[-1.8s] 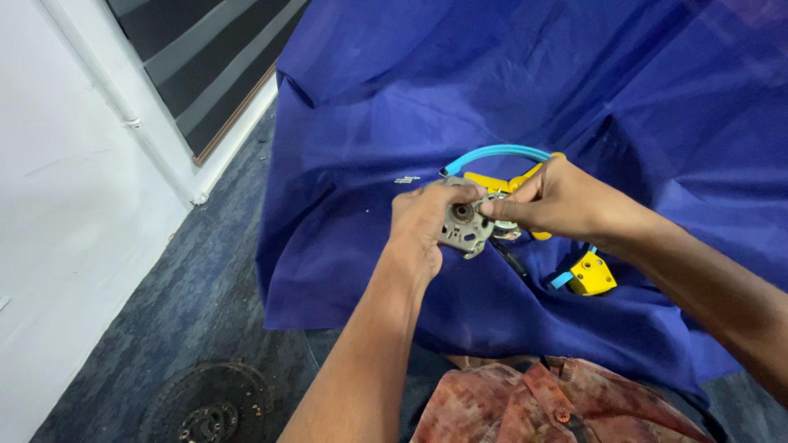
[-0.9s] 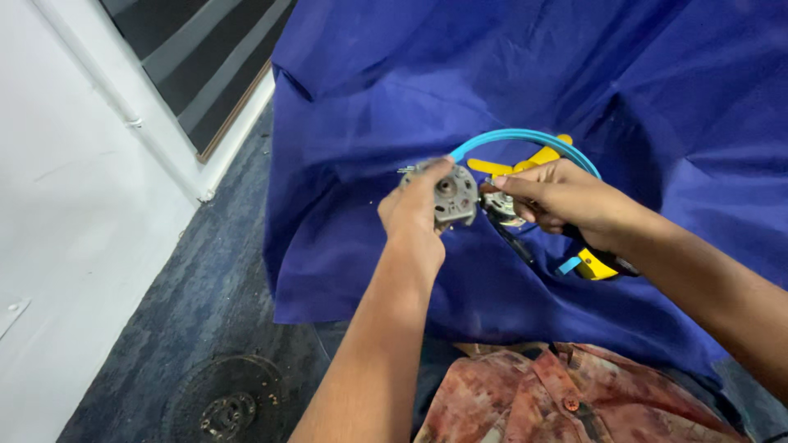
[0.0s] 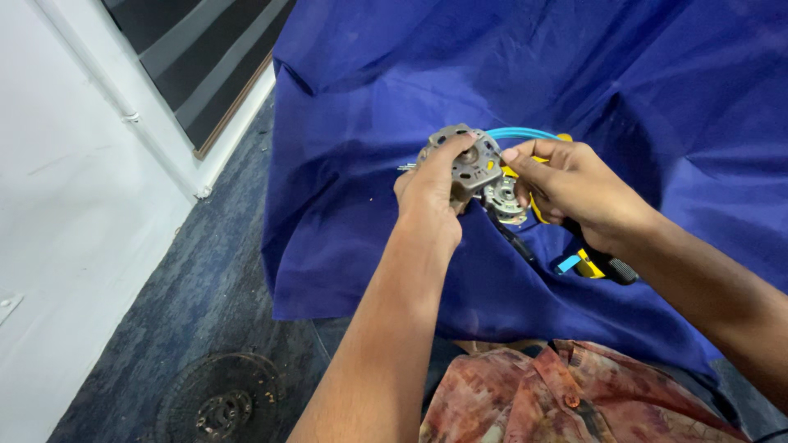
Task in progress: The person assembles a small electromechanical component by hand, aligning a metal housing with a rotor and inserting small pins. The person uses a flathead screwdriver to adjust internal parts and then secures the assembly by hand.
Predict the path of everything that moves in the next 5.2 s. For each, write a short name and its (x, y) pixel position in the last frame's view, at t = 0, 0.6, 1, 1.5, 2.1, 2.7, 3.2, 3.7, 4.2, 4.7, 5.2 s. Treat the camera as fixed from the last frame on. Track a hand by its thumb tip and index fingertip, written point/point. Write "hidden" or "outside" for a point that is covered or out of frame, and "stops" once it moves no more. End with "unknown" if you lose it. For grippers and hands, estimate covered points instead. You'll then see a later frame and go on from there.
perforated metal motor housing cover: (465, 160) (463, 170) (484, 176) (490, 178) (482, 172) (492, 188) (483, 192) (472, 196) stops
black-handled flathead screwdriver: (581, 236) (574, 243) (573, 221) (571, 219) (573, 208) (578, 213) (561, 221) (518, 232) (518, 240) (521, 242) (526, 239)
left hand: (471, 135)/(456, 138) (464, 143)/(454, 159) (475, 149)/(478, 153) (488, 146)/(497, 151) (483, 138)/(493, 141) (491, 166)/(494, 165) (478, 167)/(484, 161) (465, 172)/(469, 171) (468, 188)/(468, 182) stops
right hand: (506, 154)/(509, 177) (507, 168)/(499, 180) (521, 138)/(509, 157) (525, 135)/(512, 151) (510, 166)/(498, 140) (520, 165)/(500, 150) (509, 167)/(491, 156) (498, 178)/(483, 161) (495, 188)/(479, 170) (494, 194)/(483, 173) (499, 188)/(485, 170)

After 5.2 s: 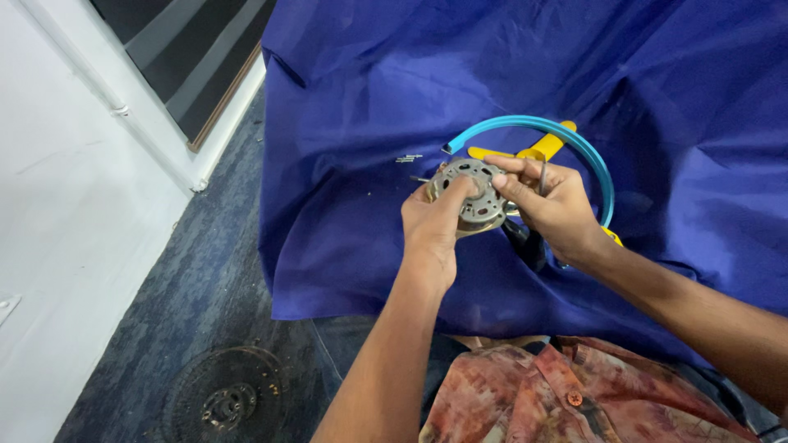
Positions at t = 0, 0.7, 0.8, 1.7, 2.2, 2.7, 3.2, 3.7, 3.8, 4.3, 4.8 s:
perforated metal motor housing cover: (473, 194) (474, 190) (474, 188) (472, 191) (450, 193) (455, 187) (460, 190) stops
black-handled flathead screwdriver: (529, 234) (539, 237) (540, 238) (541, 238) (532, 243) (545, 240) (489, 176) (496, 177) (496, 177) (490, 181) hidden
left hand: (473, 186)/(469, 177) (456, 169)/(465, 169) (459, 170)/(468, 165) (476, 177)/(473, 166) (457, 174)/(451, 165) (452, 160)/(458, 156) (460, 160)/(460, 160) stops
right hand: (501, 182)/(485, 163) (499, 181)/(490, 160) (500, 180)/(491, 159) (499, 185)/(491, 162) (533, 173)/(501, 194) (519, 165)/(498, 180) (502, 179)/(499, 190) (509, 179)/(492, 172) (512, 179)/(497, 174) (506, 186)/(490, 179) (501, 186)/(486, 178)

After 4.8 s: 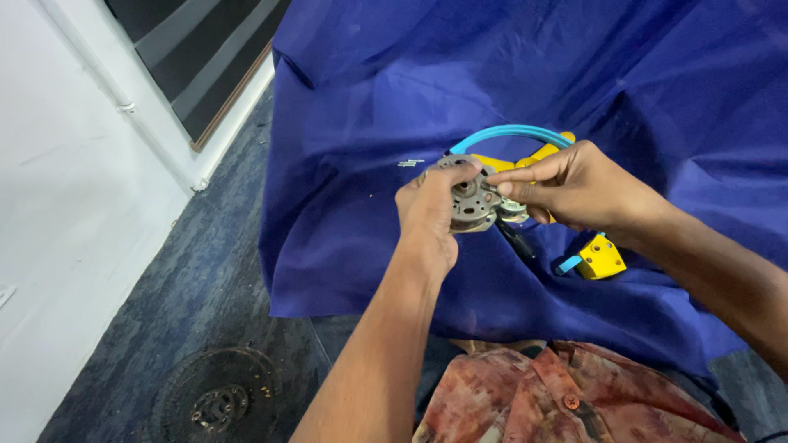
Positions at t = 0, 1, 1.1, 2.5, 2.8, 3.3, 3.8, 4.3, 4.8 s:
black-handled flathead screwdriver: hidden hidden hidden (673, 250) (630, 226) (565, 191) (509, 160) (587, 172) (690, 187)
left hand: (471, 167)/(469, 165) (468, 174)/(462, 173) (467, 173)/(460, 172) (468, 175)/(461, 175) (473, 171)/(460, 169) (466, 178)/(455, 176) (453, 155)/(449, 155) (470, 165)/(471, 170) (478, 168)/(477, 169)
right hand: (506, 192)/(491, 184) (496, 202)/(482, 192) (495, 201)/(481, 192) (506, 205)/(494, 195) (504, 196)/(498, 186) (495, 199)/(488, 190) (522, 166)/(510, 160) (510, 184)/(502, 173) (512, 187)/(499, 177)

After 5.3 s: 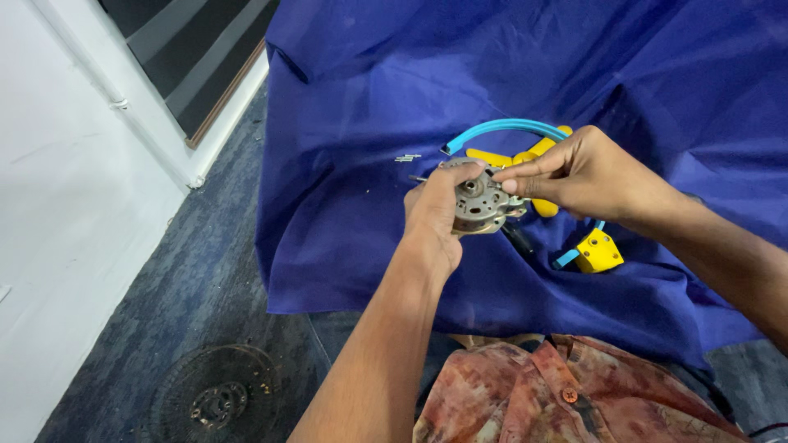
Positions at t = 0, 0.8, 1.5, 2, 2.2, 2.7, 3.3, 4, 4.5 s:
black-handled flathead screwdriver: (685, 194) (685, 220) hidden hidden hidden hidden hidden hidden hidden
left hand: (474, 164)/(474, 168) (468, 171)/(469, 172) (478, 178)/(477, 176) (472, 165)/(469, 163) (473, 161)/(471, 162) (478, 157)/(478, 155) stops

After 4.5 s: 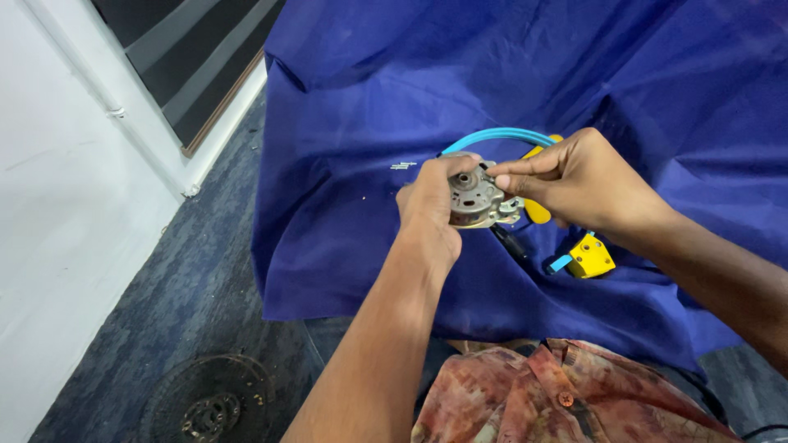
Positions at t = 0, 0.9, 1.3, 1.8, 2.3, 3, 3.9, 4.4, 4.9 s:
perforated metal motor housing cover: (469, 192) (467, 210) (457, 231) (423, 200) (418, 214) (415, 228) (419, 233) (425, 232) (426, 236)
black-handled flathead screwdriver: hidden (690, 228) (659, 238) (569, 219) (526, 225) (505, 240) stops
copper-wound motor core with rotor shaft: (443, 186) (443, 186) (443, 186) (443, 186) (443, 186) (419, 202) (400, 215) (400, 222) (397, 228)
left hand: (468, 160)/(469, 160) (466, 180)/(460, 179) (461, 196)/(454, 193) (418, 210)/(418, 198) (456, 238)/(419, 218) (404, 223)/(382, 211) (399, 233)/(389, 216) (397, 219)/(391, 219) (393, 222)/(389, 221)
right hand: (503, 184)/(490, 177) (496, 199)/(489, 191) (480, 219)/(473, 219) (538, 155)/(532, 166) (519, 163)/(519, 170) (436, 203)/(435, 176) (452, 175)/(437, 170) (432, 207)/(436, 190) (430, 223)/(440, 198)

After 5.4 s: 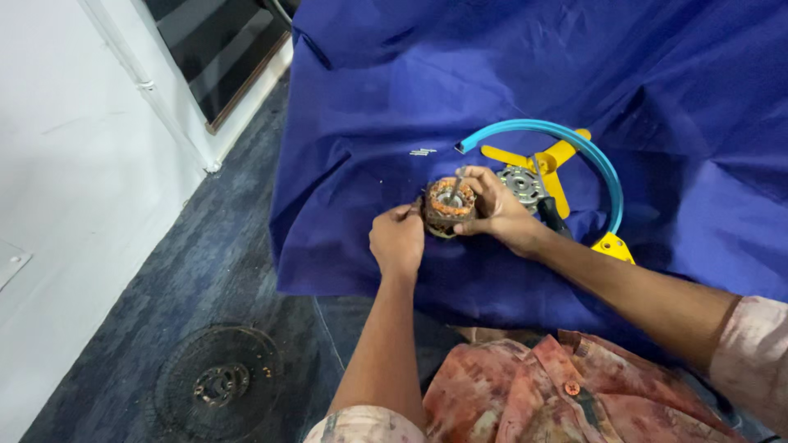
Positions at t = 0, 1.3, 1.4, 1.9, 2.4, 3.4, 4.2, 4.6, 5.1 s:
perforated metal motor housing cover: (446, 226) (453, 228) (452, 228) (456, 225) (487, 184) (539, 140) (525, 179) (524, 180) (500, 202)
copper-wound motor core with rotor shaft: (452, 202) (458, 208) (457, 208) (456, 206) (495, 172) (549, 128) (530, 145) (527, 144) (501, 172)
left hand: (413, 204)/(411, 205) (434, 198)/(421, 206) (437, 194)/(425, 204) (439, 190)/(435, 207) (478, 166)/(456, 151) (527, 111)/(503, 102) (499, 127)/(486, 134) (498, 129)/(486, 127) (475, 159)/(464, 167)
right hand: (458, 234)/(454, 177) (465, 238)/(444, 187) (472, 240)/(449, 183) (475, 189)/(467, 207) (518, 163)/(499, 147) (591, 106)/(566, 93) (568, 130)/(543, 141) (567, 128)/(545, 139) (533, 161)/(518, 173)

